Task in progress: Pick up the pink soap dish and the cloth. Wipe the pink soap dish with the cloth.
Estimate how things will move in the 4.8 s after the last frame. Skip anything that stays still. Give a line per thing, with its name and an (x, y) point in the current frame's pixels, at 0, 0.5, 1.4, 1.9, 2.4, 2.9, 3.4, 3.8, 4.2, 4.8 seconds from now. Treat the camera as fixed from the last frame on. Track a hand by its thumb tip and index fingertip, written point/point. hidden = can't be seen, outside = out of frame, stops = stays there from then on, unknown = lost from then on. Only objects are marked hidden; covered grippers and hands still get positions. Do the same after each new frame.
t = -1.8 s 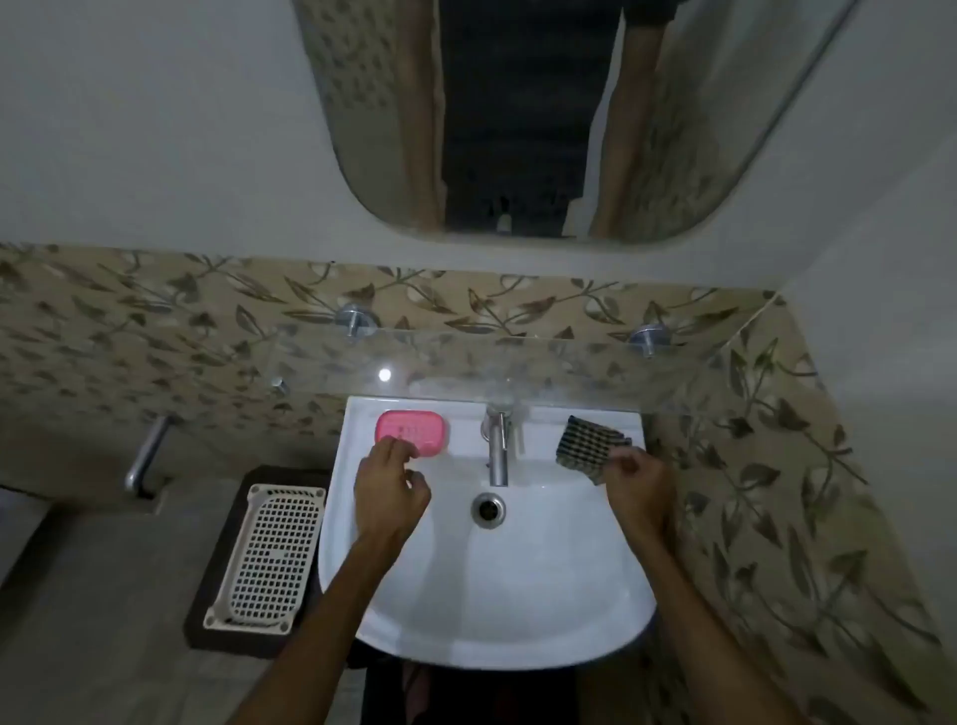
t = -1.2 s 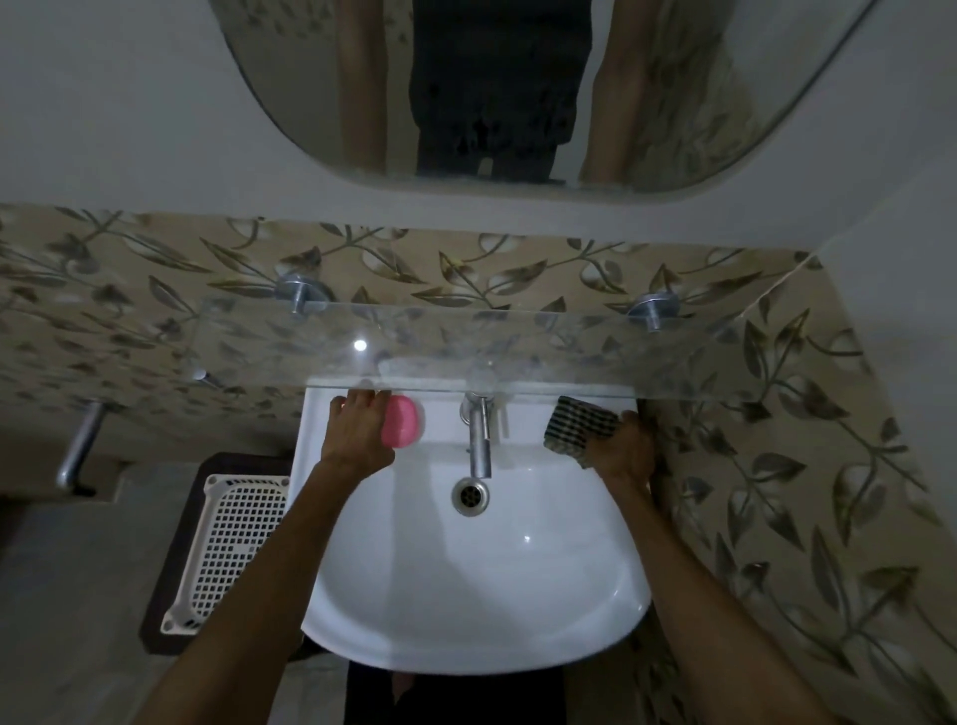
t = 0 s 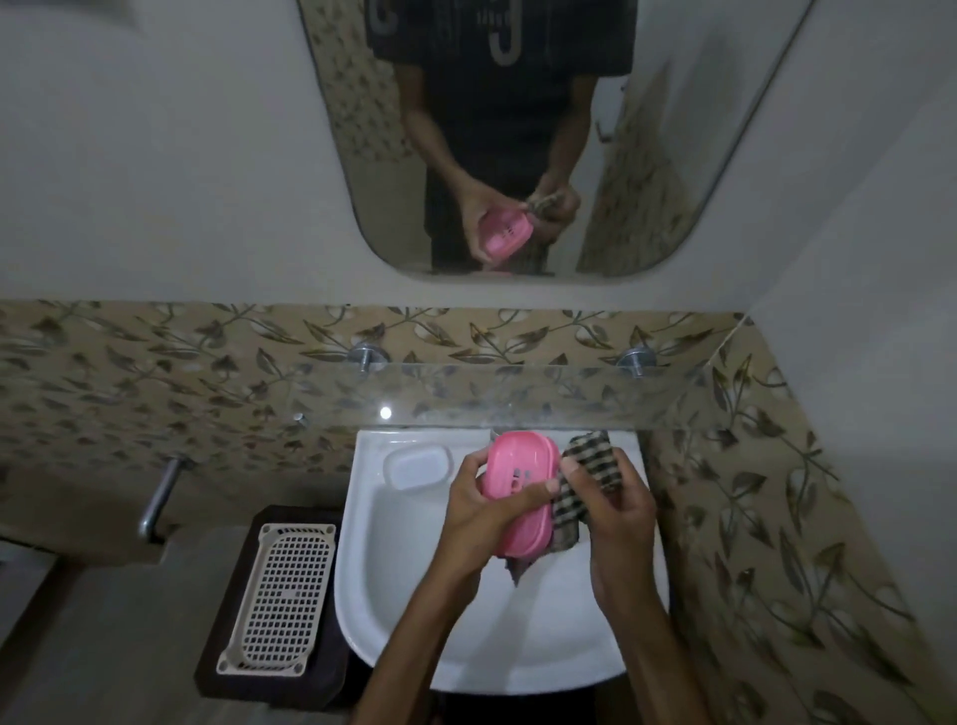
pink soap dish: (520, 490) (489, 459) (458, 455) (479, 445) (486, 443) (479, 449) (484, 435) (486, 435) (485, 441) (491, 441)
dark checkered cloth: (580, 486) (532, 507) (539, 473) (543, 464) (541, 480) (543, 474) (561, 453) (530, 481) (519, 496) (553, 466)
left hand: (555, 488)/(505, 448) (511, 499)/(503, 430) (454, 468)/(480, 407) (479, 447)/(504, 409) (470, 440)/(500, 402) (466, 446)/(496, 410) (468, 438)/(492, 404) (470, 435)/(495, 400) (462, 438)/(493, 411) (480, 453)/(499, 413)
right hand: (564, 464)/(571, 452) (526, 456)/(529, 445) (513, 456)/(507, 432) (512, 455)/(518, 424) (515, 462)/(507, 438) (520, 458)/(508, 446) (525, 452)/(517, 437) (506, 463)/(497, 445) (499, 473)/(487, 453) (525, 462)/(514, 448)

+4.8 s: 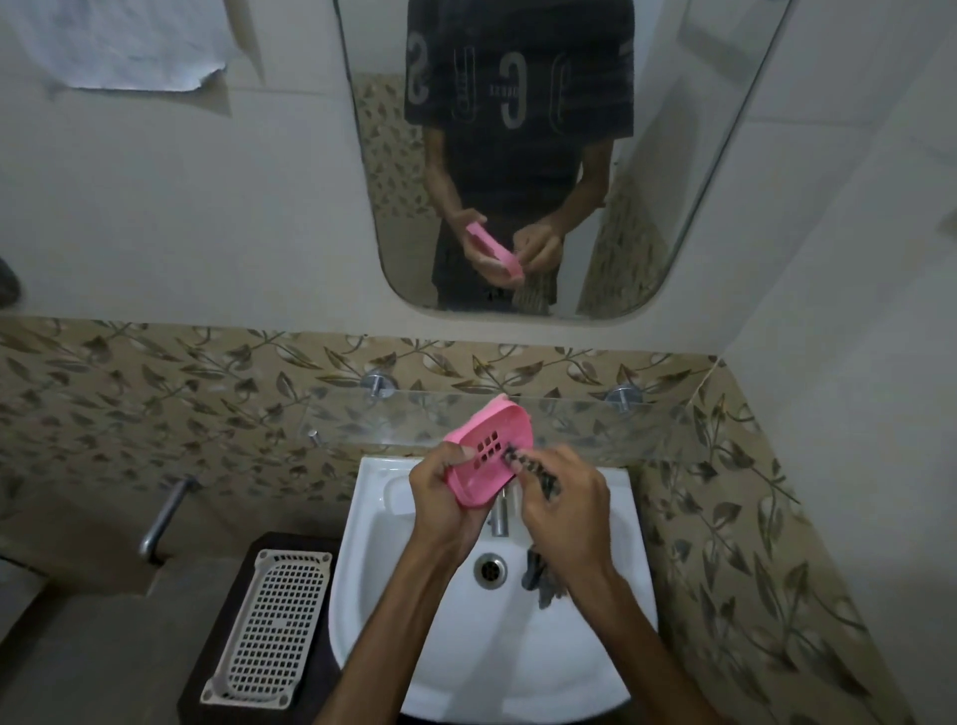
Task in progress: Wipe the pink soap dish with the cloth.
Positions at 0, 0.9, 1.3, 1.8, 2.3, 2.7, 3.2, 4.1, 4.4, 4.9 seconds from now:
pink soap dish: (487, 450) (484, 442) (482, 442) (486, 451) (483, 436) (498, 432) (479, 450) (469, 432) stops
dark checkered cloth: (543, 481) (523, 482) (546, 469) (543, 477) (507, 533) (501, 553) (519, 489) (527, 467) (518, 491) (507, 494)
left hand: (478, 459)/(495, 428) (473, 444)/(494, 425) (472, 445)/(489, 418) (479, 457)/(494, 432) (480, 449)/(495, 437) (514, 448)/(497, 390) (487, 445)/(516, 434) (470, 435)/(509, 394) (471, 432)/(507, 395) (467, 390)/(509, 393)
right hand: (517, 476)/(508, 462) (495, 471)/(485, 454) (519, 457)/(514, 436) (515, 468)/(510, 457) (494, 475)/(488, 461) (495, 476)/(487, 464) (517, 487)/(502, 456) (512, 466)/(497, 451) (505, 477)/(489, 469) (496, 473)/(483, 450)

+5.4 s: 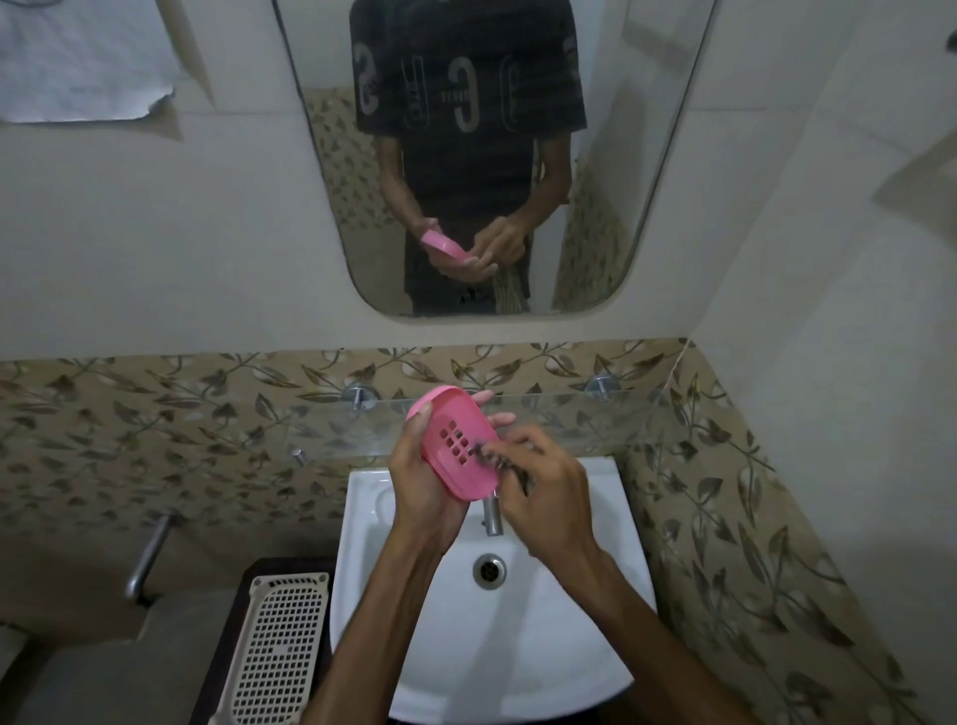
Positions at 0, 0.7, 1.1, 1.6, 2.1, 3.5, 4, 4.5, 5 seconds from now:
pink soap dish: (455, 441) (468, 441) (479, 443) (481, 440) (474, 447) (467, 439) (474, 445) stops
dark checkered cloth: (513, 469) (517, 493) (526, 489) (517, 567) (531, 474) (532, 570) (537, 467) (517, 473) (514, 477)
left hand: (435, 402)/(485, 400) (466, 406)/(496, 401) (479, 417)/(507, 404) (484, 426)/(501, 403) (459, 443)/(500, 415) (469, 446)/(486, 402) (455, 417)/(486, 403) (445, 423)/(479, 403) (454, 422)/(490, 402)
right hand: (502, 469)/(480, 448) (508, 480)/(486, 475) (516, 479)/(501, 482) (503, 468)/(496, 471) (513, 475)/(501, 461) (501, 463)/(495, 452) (515, 454)/(506, 439) (508, 459)/(497, 442) (507, 457)/(492, 433)

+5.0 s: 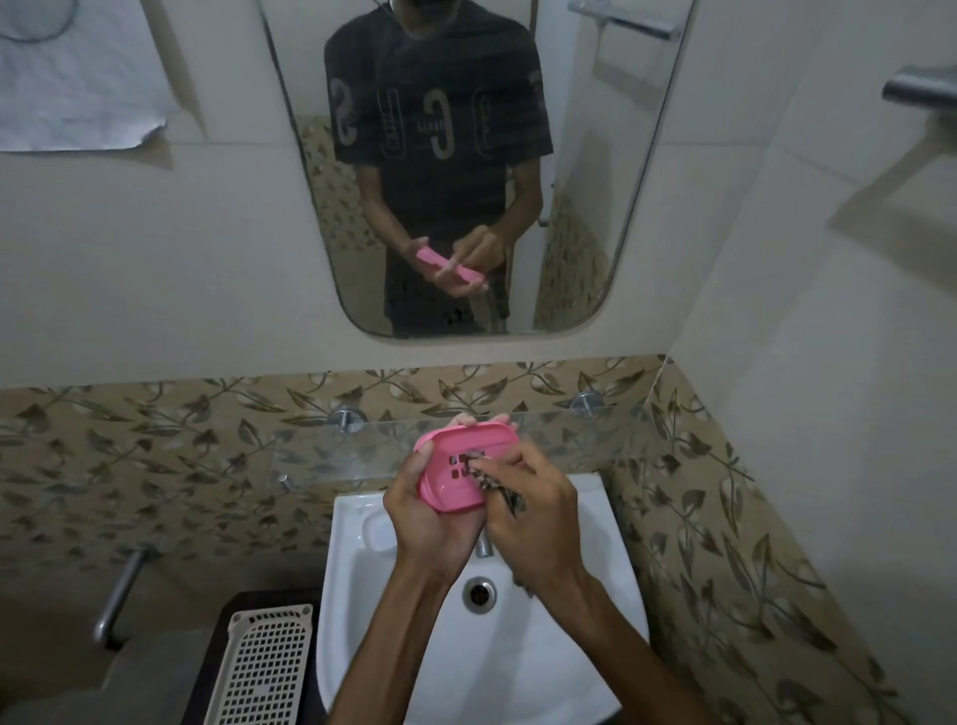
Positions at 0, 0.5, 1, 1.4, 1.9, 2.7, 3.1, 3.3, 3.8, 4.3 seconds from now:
dark checkered cloth: (505, 493) (532, 496) (527, 492) (499, 504) (530, 559) (514, 483) (533, 599) (530, 577) stops
left hand: (445, 440)/(480, 420) (463, 430)/(486, 411) (465, 441)/(488, 417) (454, 440)/(482, 414) (470, 437)/(488, 416) (448, 509)/(481, 454) (457, 510)/(489, 433) (459, 504)/(488, 427) (456, 491)/(486, 418) (447, 482)/(477, 415)
right hand: (498, 473)/(483, 450) (508, 481)/(495, 472) (497, 483)/(487, 471) (486, 494)/(467, 477) (504, 472)/(497, 473) (500, 475)/(493, 452) (506, 479)/(491, 467) (504, 480)/(491, 477) (496, 479)/(483, 475) (495, 471)/(482, 462)

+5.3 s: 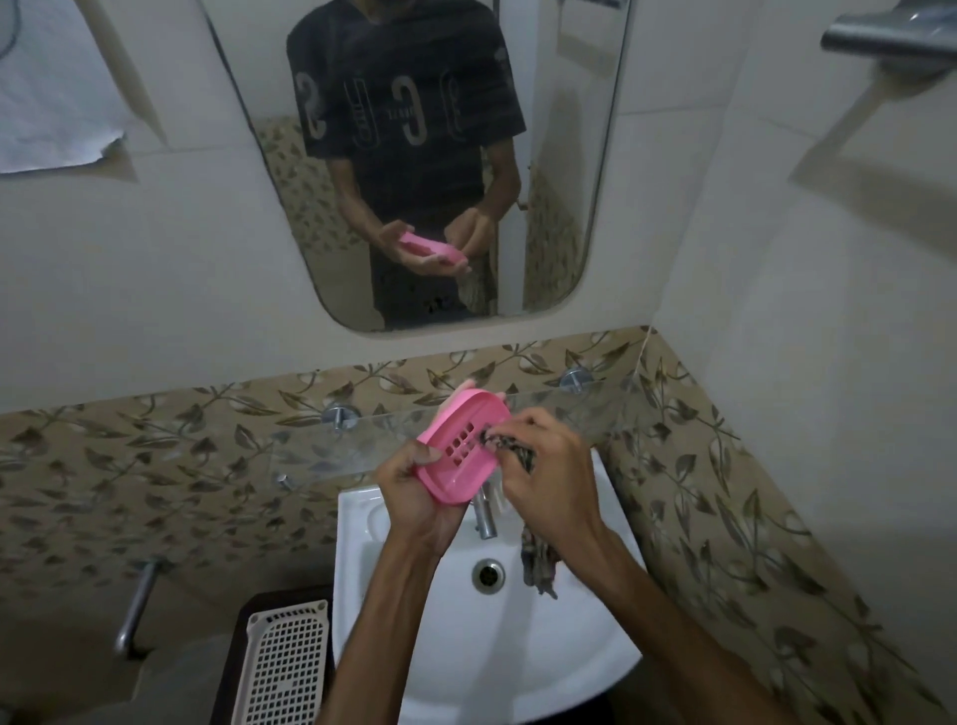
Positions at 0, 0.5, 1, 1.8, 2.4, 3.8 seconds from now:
dark checkered cloth: (537, 553) (545, 572) (506, 584) (469, 492) (524, 442) (558, 559)
left hand: (448, 458)/(471, 417) (443, 465)/(462, 418) (430, 465)/(451, 406) (438, 436)/(463, 389) (453, 452)/(476, 407) (456, 445)/(481, 388)
right hand: (498, 451)/(487, 436) (481, 459)/(475, 455) (466, 477)/(455, 468) (461, 477)/(441, 465) (505, 433)/(498, 422) (510, 428)/(503, 430)

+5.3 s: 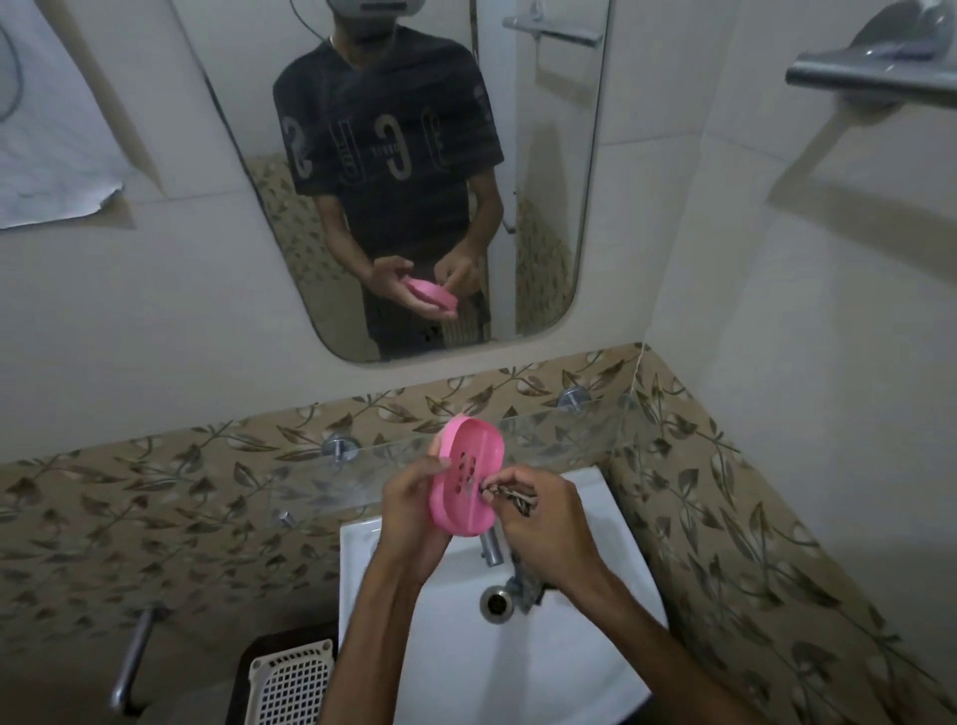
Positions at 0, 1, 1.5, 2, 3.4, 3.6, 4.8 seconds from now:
pink soap dish: (467, 474) (449, 467) (444, 465) (450, 463) (452, 466) (452, 468) (462, 467)
dark checkered cloth: (519, 501) (511, 509) (511, 516) (518, 498) (544, 567) (533, 554) (520, 587)
left hand: (459, 469)/(477, 448) (452, 469)/(479, 420) (444, 466)/(467, 414) (455, 462)/(467, 411) (454, 458)/(476, 430) (432, 433)/(470, 430) (443, 445)/(471, 431)
right hand: (496, 496)/(482, 487) (494, 506)/(477, 498) (480, 505)/(466, 491) (492, 498)/(477, 483) (501, 480)/(480, 465) (499, 487)/(486, 467) (494, 505)/(485, 505)

